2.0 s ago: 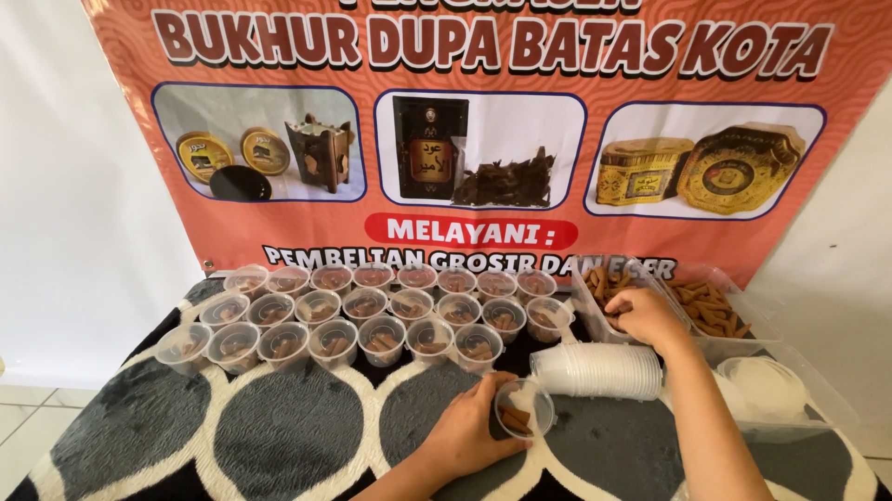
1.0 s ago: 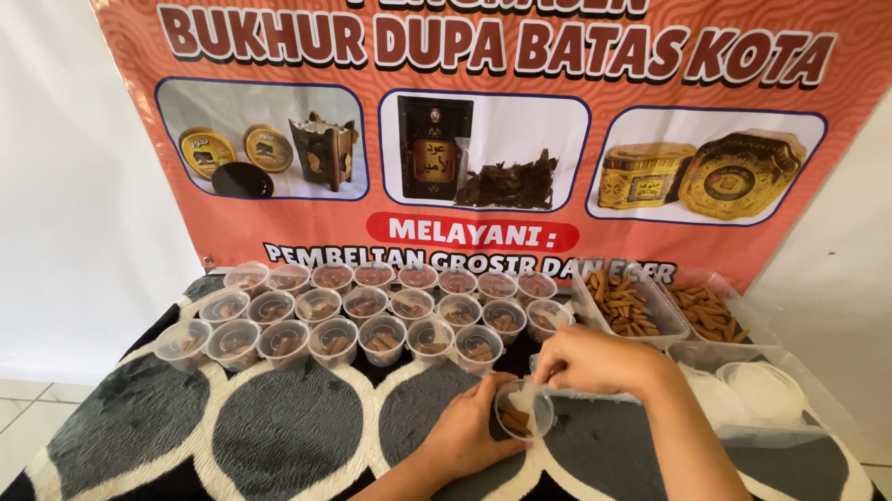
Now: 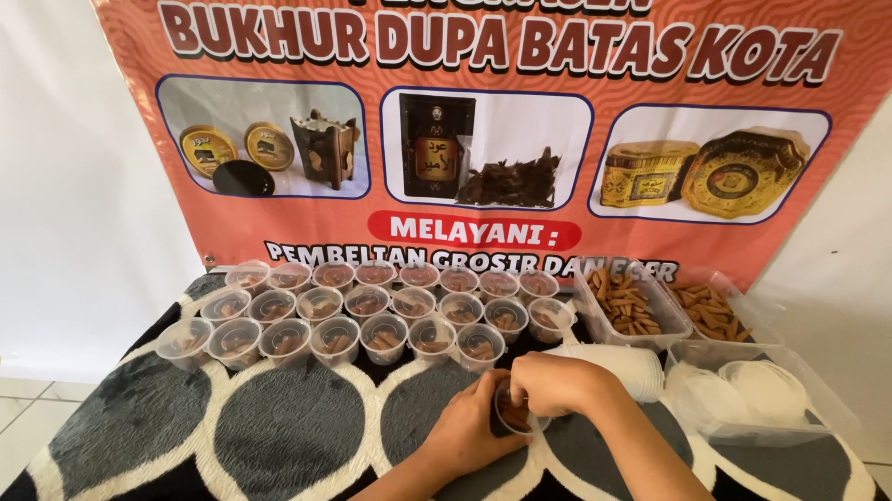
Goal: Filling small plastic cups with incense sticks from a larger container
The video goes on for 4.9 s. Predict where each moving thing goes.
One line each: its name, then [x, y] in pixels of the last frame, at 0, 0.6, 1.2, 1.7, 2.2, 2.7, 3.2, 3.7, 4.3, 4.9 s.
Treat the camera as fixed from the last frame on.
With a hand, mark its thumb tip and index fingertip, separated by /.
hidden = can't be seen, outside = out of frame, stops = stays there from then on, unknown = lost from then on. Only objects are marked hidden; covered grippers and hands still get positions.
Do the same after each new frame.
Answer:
brown incense cone: hidden hidden hidden [617, 316] [616, 314] [580, 337] [533, 409] [524, 417] [524, 418] hidden
right hand: [544, 400]/[538, 398] [631, 314]/[619, 316] [613, 317]/[600, 326] [626, 324]/[601, 320] [626, 320]/[604, 312] [577, 329]/[569, 337] [540, 377]/[532, 396] [521, 401]/[518, 407] [639, 311]/[637, 317] [620, 319]/[634, 325]

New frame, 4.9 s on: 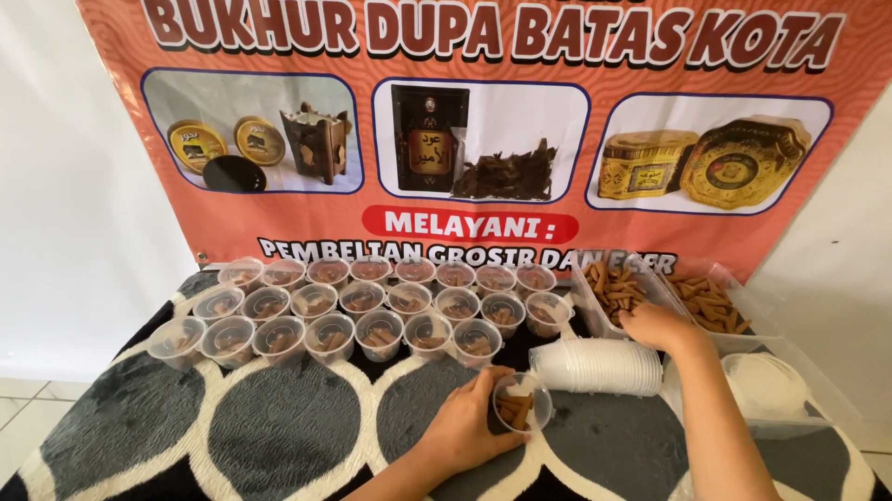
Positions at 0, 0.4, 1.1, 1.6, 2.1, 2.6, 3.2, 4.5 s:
right hand: [619, 313]/[632, 319] [620, 315]/[642, 326] [615, 302]/[628, 326] [613, 316]/[633, 326] [557, 354]/[560, 366] [637, 340]/[637, 353] [716, 373]/[709, 375] [592, 357]/[598, 367]

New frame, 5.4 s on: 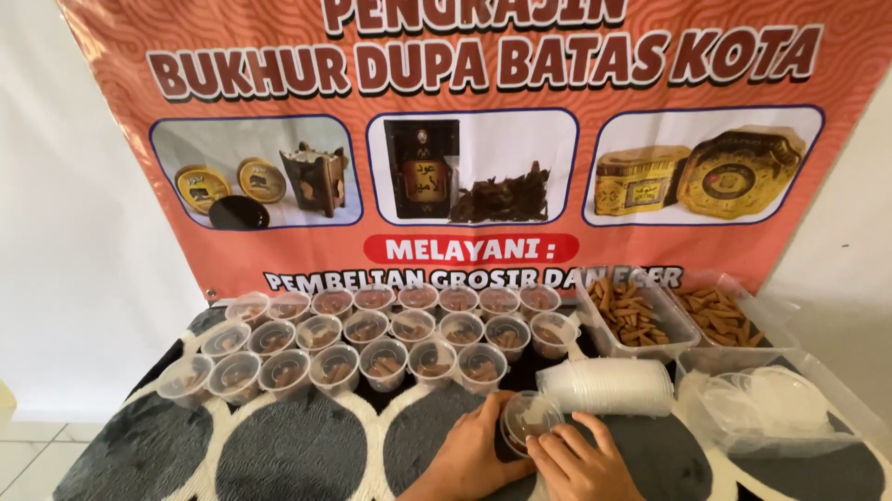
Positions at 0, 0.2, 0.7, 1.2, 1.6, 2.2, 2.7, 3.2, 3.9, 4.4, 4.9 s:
clear plastic cup: [530, 424] [528, 429] [523, 425] [530, 434] [536, 441] [531, 444] [531, 449] [522, 444] [515, 432] [526, 447] [530, 435]
clear round lid: [532, 419] [530, 423] [525, 419] [532, 430] [538, 440] [532, 446] [532, 450] [522, 446] [516, 430] [528, 449] [533, 435]
left hand: [539, 457]/[521, 399] [535, 460]/[520, 396] [529, 456]/[507, 398] [534, 459]/[528, 414] outside/[537, 419] [528, 429]/[528, 414] [529, 435]/[529, 419] [517, 416]/[511, 406] [511, 409]/[513, 395] [528, 432]/[522, 409] [529, 431]/[516, 395]
right hand: [530, 459]/[529, 443] [525, 465]/[525, 452] [523, 456]/[517, 447] [548, 429]/[549, 397] [549, 404]/[527, 401] [545, 415]/[525, 407] [542, 421]/[528, 417] [539, 419]/[525, 430] [529, 432]/[528, 415] [531, 429]/[522, 416] [543, 417]/[534, 406]

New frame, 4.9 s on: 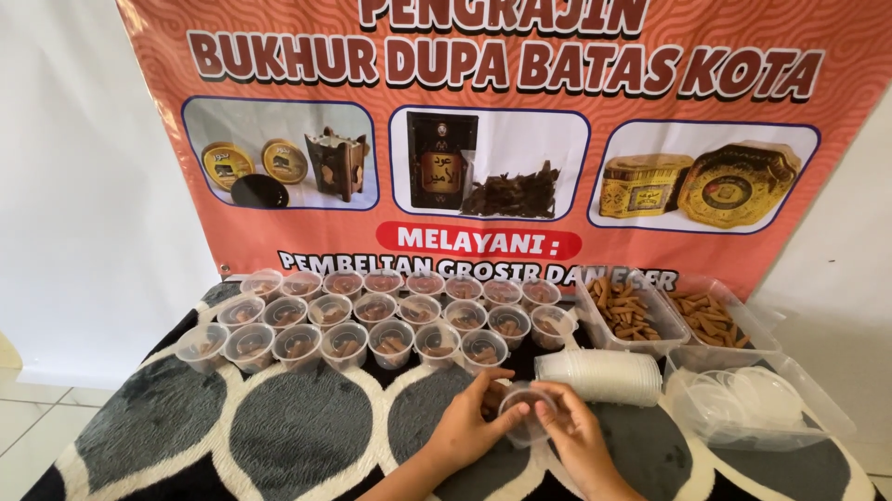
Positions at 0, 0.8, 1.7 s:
left hand: [525, 410]/[514, 377] [527, 410]/[521, 385] [526, 408]/[527, 391]

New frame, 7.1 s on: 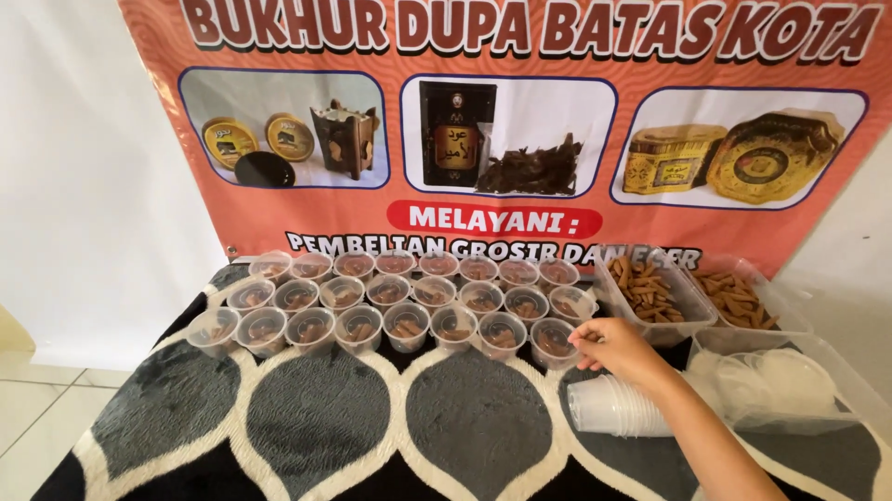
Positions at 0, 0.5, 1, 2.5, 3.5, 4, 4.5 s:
stack of empty plastic cups: [620, 409] [620, 409] [620, 409] [624, 434] [648, 433] [668, 437] [668, 437]
clear plastic cup: hidden hidden hidden [573, 438] [531, 417] [527, 410] [526, 406]
right hand: [578, 344]/[572, 344] [572, 340]/[566, 342] [591, 376]/[588, 362] [627, 462]/[591, 406] [611, 437]/[604, 385] [653, 304]/[642, 302] [643, 313]/[631, 321]

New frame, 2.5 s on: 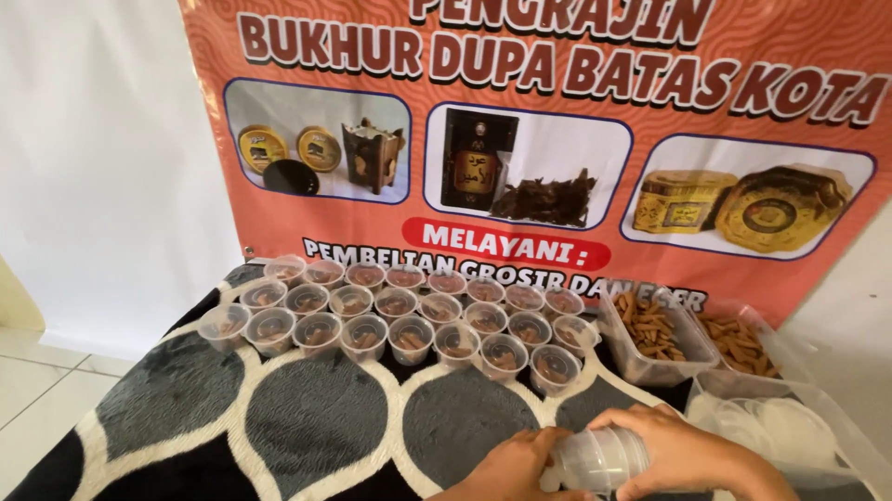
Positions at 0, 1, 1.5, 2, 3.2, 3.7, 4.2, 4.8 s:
stack of empty plastic cups: [620, 456] [643, 453] [662, 455] stops
clear plastic cup: [569, 462] [529, 438] [525, 431] stops
brown incense cone: hidden hidden hidden hidden [653, 330] [514, 432] [518, 435] [523, 439]
left hand: [584, 491]/[574, 434] [526, 479]/[527, 411] [527, 471]/[522, 407] [527, 468]/[519, 403] [525, 462]/[520, 400] stops
right hand: [621, 492]/[589, 434] [607, 465]/[603, 414] [656, 340]/[645, 337] [646, 348]/[633, 356] [638, 331]/[644, 356] [521, 444]/[530, 469] [515, 445]/[553, 448] [604, 352]/[578, 350]

